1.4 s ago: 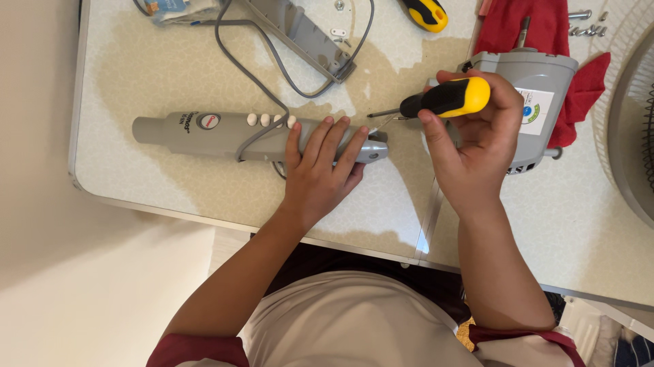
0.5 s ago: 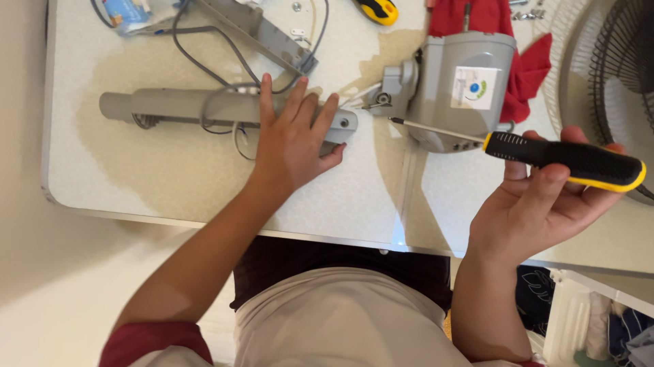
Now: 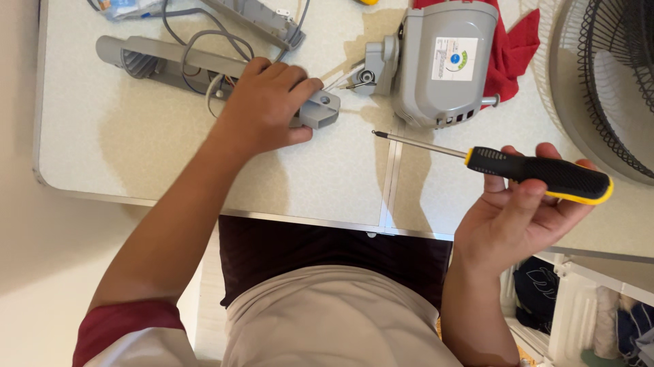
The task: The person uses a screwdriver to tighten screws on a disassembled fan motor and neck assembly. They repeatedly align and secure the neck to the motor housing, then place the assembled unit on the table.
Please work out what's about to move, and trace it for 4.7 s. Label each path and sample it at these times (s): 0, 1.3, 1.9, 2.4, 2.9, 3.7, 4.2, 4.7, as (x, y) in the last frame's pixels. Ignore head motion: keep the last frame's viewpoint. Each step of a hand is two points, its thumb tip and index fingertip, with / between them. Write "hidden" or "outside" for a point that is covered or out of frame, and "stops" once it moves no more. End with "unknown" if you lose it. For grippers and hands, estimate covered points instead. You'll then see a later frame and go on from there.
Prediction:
black and yellow screwdriver: (501, 164) (427, 142) (403, 140) (401, 139) (396, 139) (394, 138) (393, 143) (414, 147)
long gray fan neck: (217, 79) (234, 74) (232, 74) (231, 76) (230, 75) (229, 74) (229, 75) (222, 77)
left hand: (306, 131)/(317, 86) (296, 128)/(313, 102) stops
right hand: (541, 185)/(582, 170) (463, 152)/(492, 144) (433, 147)/(465, 140) (430, 146)/(462, 139) (425, 146)/(456, 139) (423, 148)/(455, 141) (420, 154)/(453, 149) (446, 160)/(475, 156)

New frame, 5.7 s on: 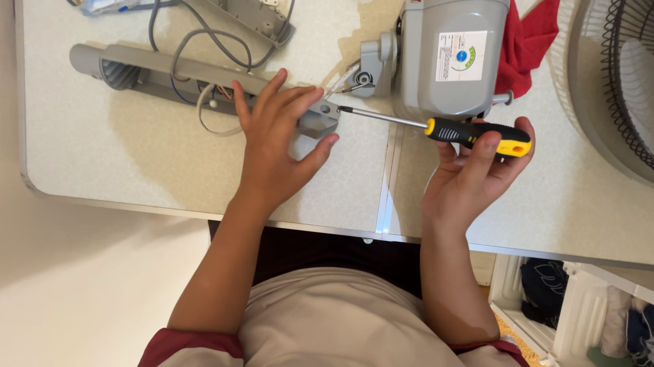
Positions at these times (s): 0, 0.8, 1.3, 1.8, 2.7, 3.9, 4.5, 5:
black and yellow screwdriver: (450, 131) (465, 139) (468, 140) (470, 139) (491, 152) (471, 154) (479, 148) (483, 149)
long gray fan neck: (207, 88) (204, 97) (204, 97) (204, 97) (206, 78) (203, 49) (195, 61) (198, 88)
left hand: (334, 138)/(321, 94) (343, 135)/(339, 123) (345, 139)/(343, 126) (345, 139)/(344, 121) (306, 122)/(322, 83) (306, 69)/(315, 25) (293, 52)/outside (298, 83)/(307, 20)
right hand: (496, 140)/(525, 121) (525, 152)/(542, 131) (530, 150)/(541, 127) (533, 149)/(543, 126) (539, 171)/(574, 157) (501, 174)/(555, 166) (512, 168)/(562, 161) (520, 169)/(568, 164)

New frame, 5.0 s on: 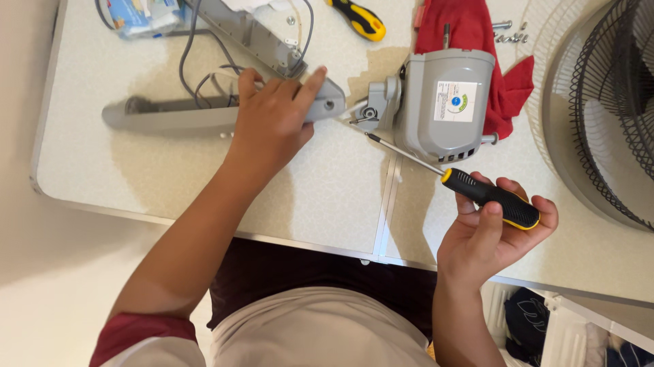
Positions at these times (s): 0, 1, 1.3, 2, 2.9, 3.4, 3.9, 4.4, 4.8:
black and yellow screwdriver: (464, 185) (469, 182) (463, 179) (390, 176) (318, 160) (316, 136) (311, 142) (366, 168) (368, 189)
long gray fan neck: (225, 113) (228, 113) (224, 107) (234, 106) (234, 106) (238, 106) (236, 100) (235, 106) (235, 106)
gray fan motor housing: (445, 105) (445, 105) (445, 105) (445, 105) (462, 111) (455, 115) (451, 127) (454, 137) (454, 137)
left hand: (307, 117)/(321, 68) (310, 135)/(330, 98) (310, 130)/(329, 102) (399, 183)/(411, 157) (346, 165)/(329, 125) (339, 143)/(323, 96) (331, 149)/(319, 115) (377, 180)/(376, 141) (380, 199)/(377, 167)
right hand: (495, 203)/(535, 202) (505, 200)/(542, 199) (506, 196)/(532, 185) (428, 192)/(424, 178) (471, 97)/(497, 71) (457, 97)/(492, 76) (451, 110)/(502, 88) (406, 176)/(427, 154) (407, 158)/(431, 135)

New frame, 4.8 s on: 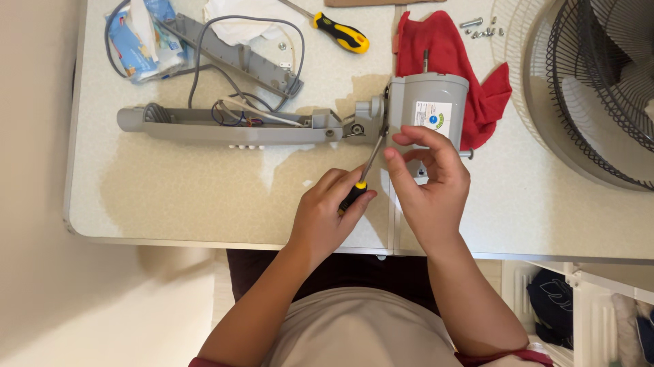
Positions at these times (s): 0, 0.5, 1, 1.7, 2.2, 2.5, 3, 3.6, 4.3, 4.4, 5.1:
black and yellow screwdriver: (360, 188) (357, 192) (355, 195) (370, 193) (401, 192) (394, 202) (467, 172) (506, 131) (510, 143) (511, 144) (488, 205)
long gray fan neck: (230, 128) (230, 128) (230, 128) (230, 128) (230, 128) (220, 126) (228, 123) (231, 118) (229, 112) (228, 113) (232, 121)
left hand: (373, 195)/(365, 166) (372, 200)/(366, 169) (370, 199)/(364, 169) (376, 203)/(350, 143) (345, 154)/(319, 95) (327, 143)/(324, 106) (332, 151)/(329, 106) (354, 156)/(373, 111) (361, 155)/(376, 121) (359, 156)/(372, 122) (339, 157)/(322, 112)
right hand: (389, 153)/(406, 129) (393, 145)/(400, 136) (399, 146)/(403, 135) (367, 195)/(363, 172) (401, 177)/(394, 157) (398, 197)/(412, 153) (454, 180)/(475, 143) (470, 149)/(518, 115) (461, 162)/(512, 132) (460, 160)/(511, 132) (425, 111)/(465, 73)

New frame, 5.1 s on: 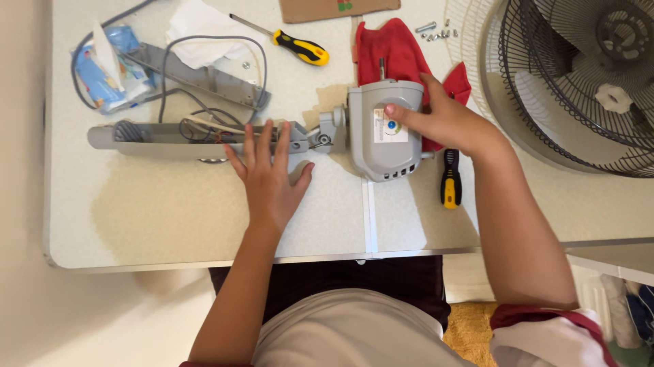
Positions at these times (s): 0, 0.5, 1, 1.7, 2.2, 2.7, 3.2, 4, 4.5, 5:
long gray fan neck: (199, 143) (194, 140) (208, 146) (184, 159) (172, 177) (176, 156) (184, 161) (165, 147) (167, 140) (168, 136)
gray fan motor housing: (385, 129) (384, 134) (395, 165) (382, 213) (376, 265) (383, 232) (364, 207) (348, 187) (346, 185) (347, 170)
left hand: (311, 166)/(287, 124) (292, 162)/(292, 133) (299, 164)/(299, 137) (279, 192)/(240, 165) (250, 221)/(181, 188) (227, 187)/(169, 151) (249, 179)/(186, 164) (250, 161)/(177, 158) (227, 151)/(167, 154) (244, 154)/(169, 145)
right hand: (385, 113)/(423, 72) (383, 118)/(398, 94) (391, 143)/(392, 120) (385, 231)/(428, 132) (368, 300)/(455, 185) (366, 267)/(459, 191) (353, 241)/(419, 176) (342, 230)/(402, 158) (335, 232)/(395, 148) (330, 214)/(384, 138)

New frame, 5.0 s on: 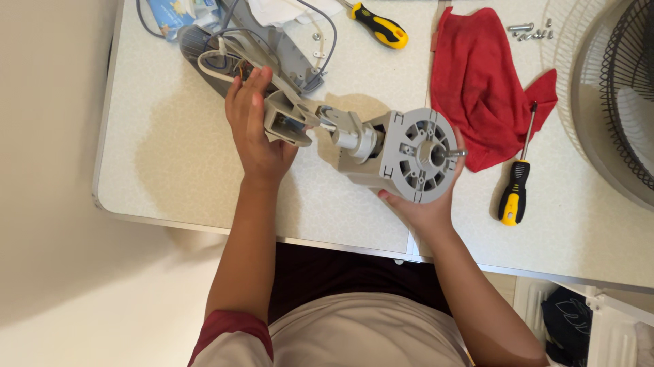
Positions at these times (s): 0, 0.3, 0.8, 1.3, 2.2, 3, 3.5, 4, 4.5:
black and yellow screwdriver: (521, 165) (521, 165) (521, 165) (529, 170) (461, 131) (378, 153) (360, 178) (360, 191) (351, 174)
gray fan motor housing: (405, 155) (406, 152) (404, 150) (392, 147) stops
left hand: (314, 119)/(257, 95) (315, 119)/(258, 95) (316, 122)/(259, 93) (318, 119)/(271, 93) (323, 123)/(271, 102) (322, 119)/(272, 92) stops
right hand: (377, 195)/(450, 131) (386, 198)/(450, 126) (418, 197)/(467, 134) (505, 174)/(535, 147) (457, 138)/(488, 95) (397, 195)/(395, 165) (397, 240)/(377, 186) (397, 232)/(384, 200) (394, 201)/(372, 172)

